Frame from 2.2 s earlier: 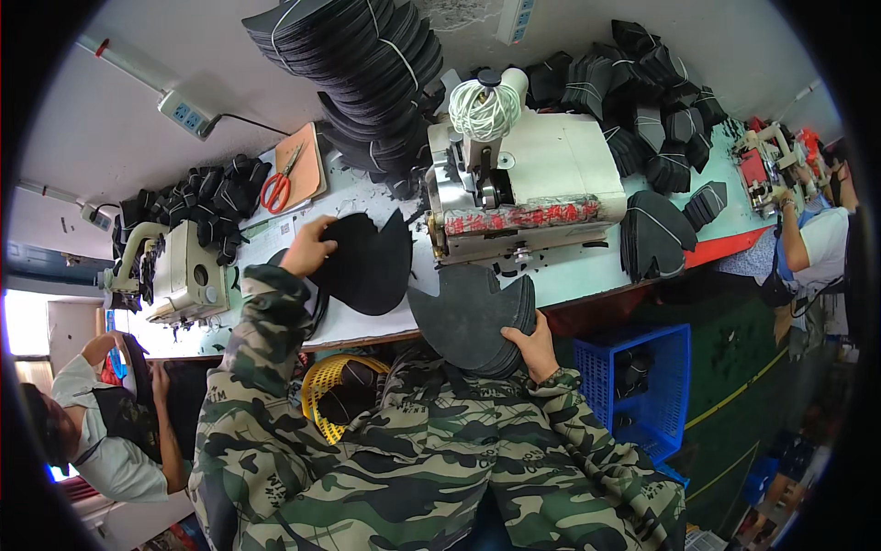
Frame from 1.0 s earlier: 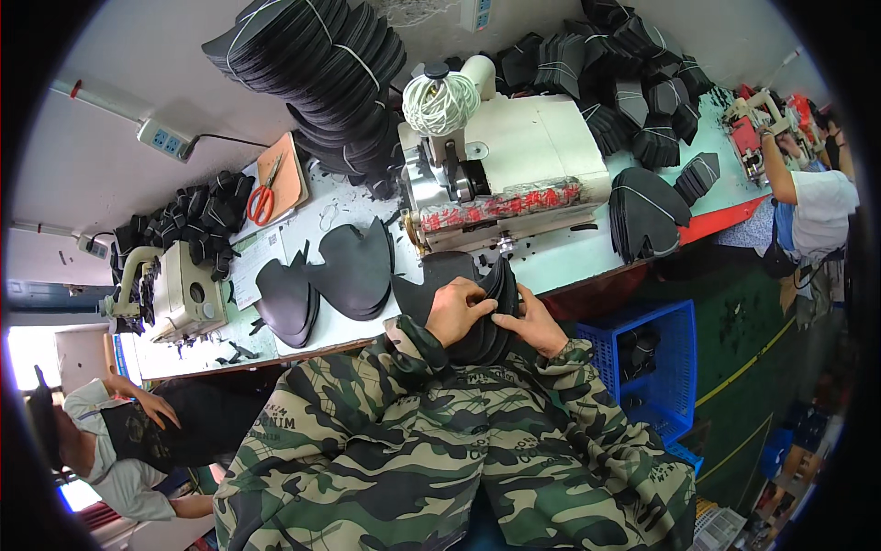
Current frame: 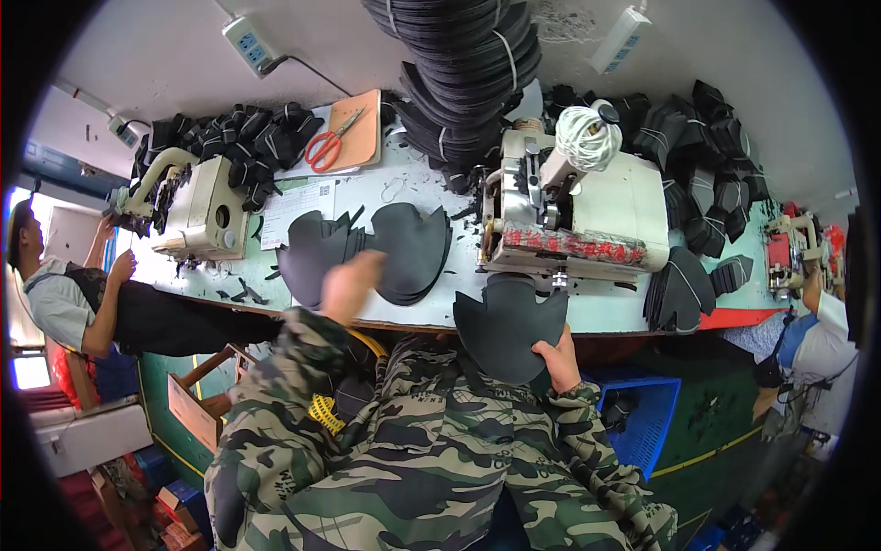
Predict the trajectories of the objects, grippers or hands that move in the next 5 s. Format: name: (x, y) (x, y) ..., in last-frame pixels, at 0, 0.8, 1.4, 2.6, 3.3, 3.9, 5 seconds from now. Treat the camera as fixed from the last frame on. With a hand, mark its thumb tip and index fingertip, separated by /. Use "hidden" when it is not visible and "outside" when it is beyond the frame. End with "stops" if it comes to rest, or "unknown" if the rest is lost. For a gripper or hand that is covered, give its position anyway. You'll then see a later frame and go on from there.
left hand: (371, 275)/(377, 261) (454, 272)/(459, 244) (521, 314)/(509, 314) (521, 324)/(511, 313) (284, 267)/(282, 264) (490, 312)/(488, 290) (423, 253)/(420, 248)
right hand: (536, 345)/(547, 316) (536, 343)/(548, 329) (517, 334)/(531, 320) (527, 335)/(530, 332) (540, 327)/(545, 314) (534, 345)/(537, 328) (528, 334)/(527, 330)

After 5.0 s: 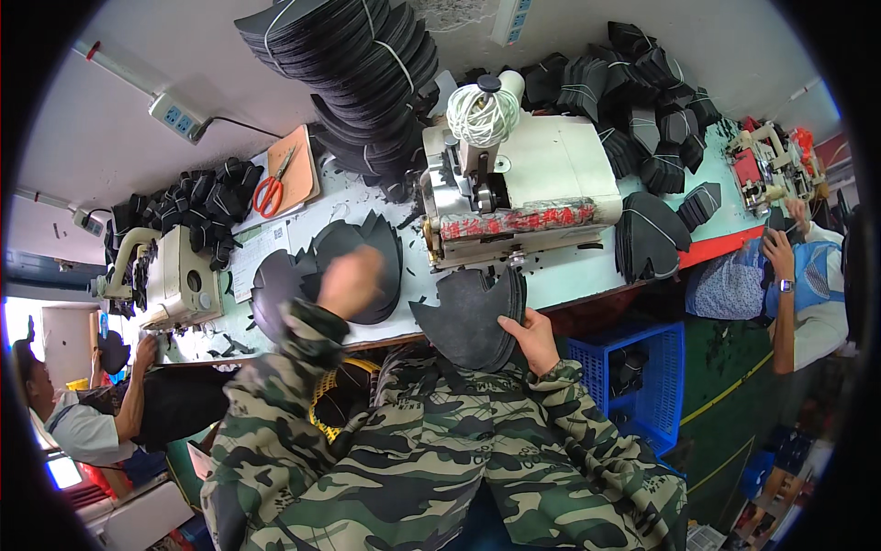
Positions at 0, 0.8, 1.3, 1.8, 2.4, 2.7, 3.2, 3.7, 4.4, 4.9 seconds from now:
stack of black leather shoe pieces: (471, 320) (465, 317) (469, 319) (475, 299) (379, 280) (375, 285) (387, 293) (370, 288) hidden hidden
stack of black leather shoe pieces: (279, 289) (279, 289) (279, 289) (281, 300) (284, 311) (263, 310) (268, 324) (253, 334) (336, 275) (364, 289)
left hand: (378, 269)/(376, 265) (477, 301)/(468, 318) (490, 317)/(471, 304) (285, 311)/(285, 295) (276, 314)/(281, 320) (261, 312)/(266, 306) (257, 329)/(273, 326) (254, 346)/(283, 331) (350, 303)/(346, 289) (387, 265)/(372, 222)
right hand: (501, 321)/(501, 317) (479, 319)/(495, 323) (488, 326)/(498, 324) (501, 308)/(495, 291) (402, 266)/(433, 259) (399, 271)/(410, 268) (416, 288)/(422, 276) (354, 362)/(357, 335) (414, 317)/(446, 279) (426, 317)/(451, 315)

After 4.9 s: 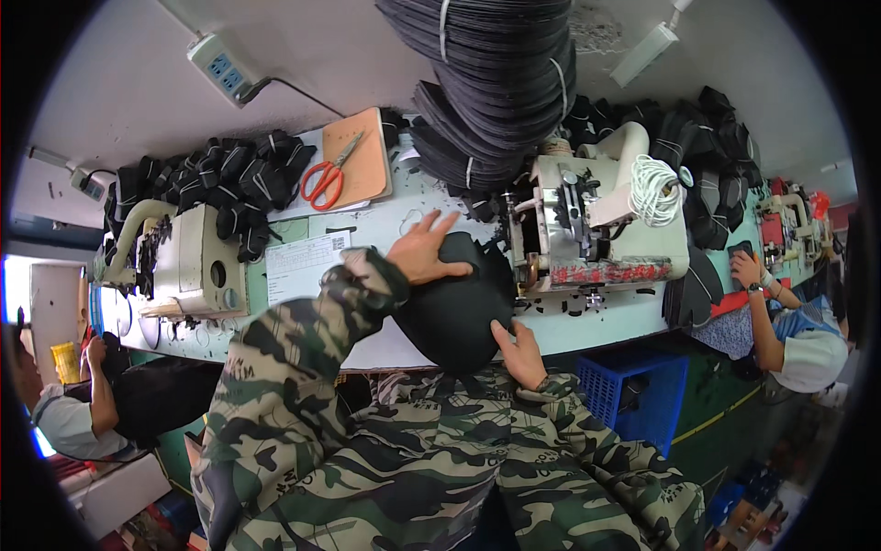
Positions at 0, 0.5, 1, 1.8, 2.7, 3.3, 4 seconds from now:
stack of black leather shoe pieces: (457, 306) (462, 317) (469, 313) (543, 317) (591, 237) stops
black leather shoe piece: hidden hidden hidden hidden hidden (577, 270) (663, 227)
left hand: (461, 272)/(445, 223) (465, 296)/(456, 260) (382, 297)/(375, 299) (423, 267)/(418, 247) (439, 223)/(433, 212) (549, 244)/(542, 240) (443, 226)/(429, 211)
right hand: (490, 326)/(505, 321) (478, 315)/(498, 323) (529, 304)/(535, 308) (560, 261)/(559, 253) (598, 253)/(598, 254) (581, 279)/(568, 270) (658, 247)/(654, 233)

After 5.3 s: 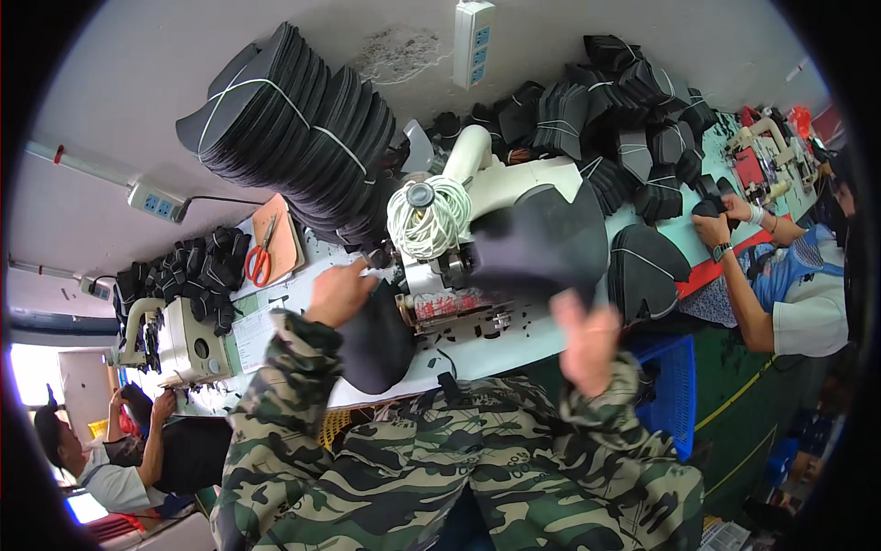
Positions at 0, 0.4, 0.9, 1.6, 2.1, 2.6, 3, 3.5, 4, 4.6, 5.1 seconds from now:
black leather shoe piece: (530, 259) (566, 241) (566, 241) (566, 241) (566, 241) hidden hidden hidden hidden hidden hidden
black leather shoe piece: hidden hidden (376, 366) (465, 337) (476, 331) (577, 234) (572, 235) (572, 235) hidden hidden hidden
black leather shoe piece: hidden hidden hidden hidden hidden hidden (419, 385) (459, 342) (577, 238) stops
black leather shoe piece: hidden hidden hidden hidden hidden hidden hidden hidden hidden (458, 341) (530, 281)
left hand: (374, 288)/(364, 281) (348, 318)/(339, 297) (365, 339)/(364, 330) (439, 282)/(430, 287) (411, 287)/(404, 284) (349, 322)/(337, 306) (411, 362)/(415, 353) (430, 283)/(425, 284) (348, 319)/(340, 302) (427, 293)/(421, 295) (378, 284)/(369, 278)
right hand: (561, 298)/(554, 283) (494, 315)/(498, 281) (421, 216)/(424, 191) (481, 342)/(475, 342) (491, 349)/(482, 339) (544, 287)/(560, 252) (477, 374)/(462, 329) (477, 341)/(469, 343) (549, 286)/(552, 255) (483, 330)/(478, 327) (545, 315)/(539, 299)

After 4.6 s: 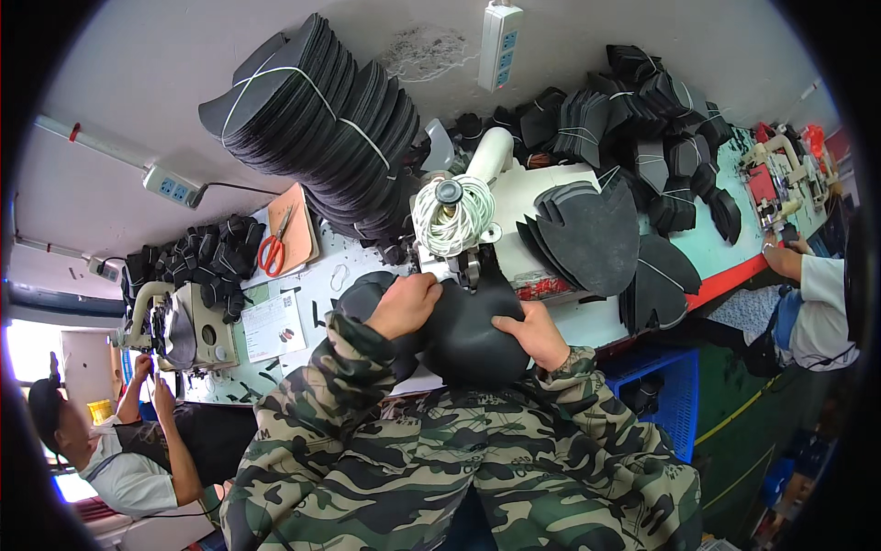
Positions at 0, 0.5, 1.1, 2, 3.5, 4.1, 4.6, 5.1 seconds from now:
black leather shoe piece: (471, 333) (547, 275) (589, 244) (589, 244) hidden hidden hidden hidden
black leather shoe piece: hidden hidden (444, 358) (641, 200) (595, 240) hidden hidden hidden
black leather shoe piece: hidden hidden hidden hidden (648, 240) (597, 237) (597, 237) hidden
black leather shoe piece: hidden hidden hidden hidden hidden (469, 332) (530, 288) (595, 245)
left hand: (442, 284)/(436, 287) (393, 273)/(384, 267) (430, 342)/(435, 336) (360, 306)/(350, 294) (369, 297)/(358, 286) (439, 297)/(435, 307) (395, 270)/(387, 265) (402, 350)/(409, 337)
right hand: (496, 324)/(491, 321) (560, 310)/(554, 295) (491, 360)/(479, 321) (625, 266)/(632, 240) (620, 264)/(616, 248) (497, 328)/(488, 320) (554, 319)/(548, 307) (490, 365)/(481, 328)

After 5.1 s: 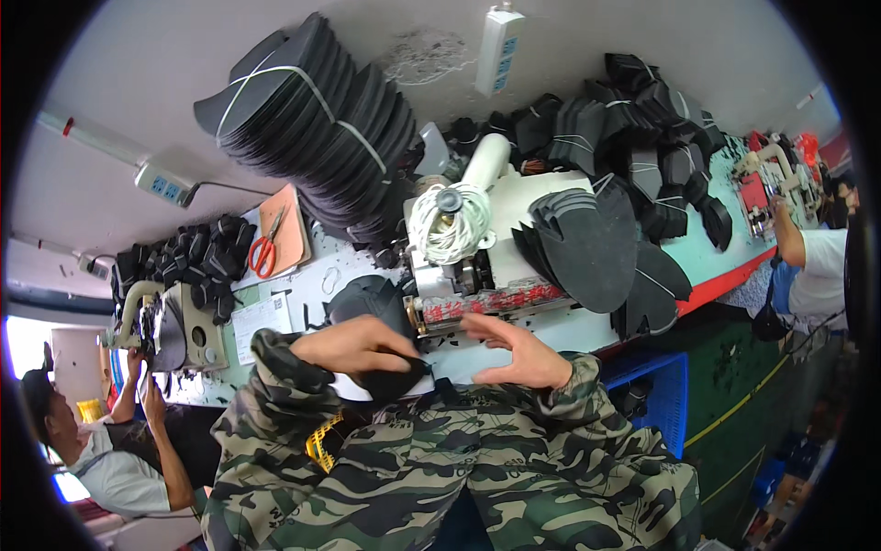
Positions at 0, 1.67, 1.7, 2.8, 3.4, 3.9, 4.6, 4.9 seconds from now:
black leather shoe piece: (391, 377) (589, 252) (589, 252) hidden hidden hidden hidden hidden
black leather shoe piece: hidden (466, 337) (469, 332) (596, 255) (596, 255) (596, 255) hidden hidden
black leather shoe piece: hidden hidden hidden hidden (463, 338) (483, 325) (592, 246) (592, 246)
black leather shoe piece: hidden hidden hidden hidden hidden hidden (439, 373) (460, 338)
left hand: (395, 355)/(402, 342) (432, 301)/(426, 306) (433, 294)/(426, 298) (353, 303)/(347, 296) (426, 309)/(421, 320) (413, 267)/(410, 261) (415, 344)/(423, 338) (431, 290)/(424, 290)
right hand: (483, 370)/(474, 334) (492, 332)/(486, 325) (493, 328)/(487, 323) (501, 350)/(501, 324) (485, 337)/(482, 332) (511, 352)/(503, 346) (489, 361)/(477, 326) (488, 318)/(482, 315)

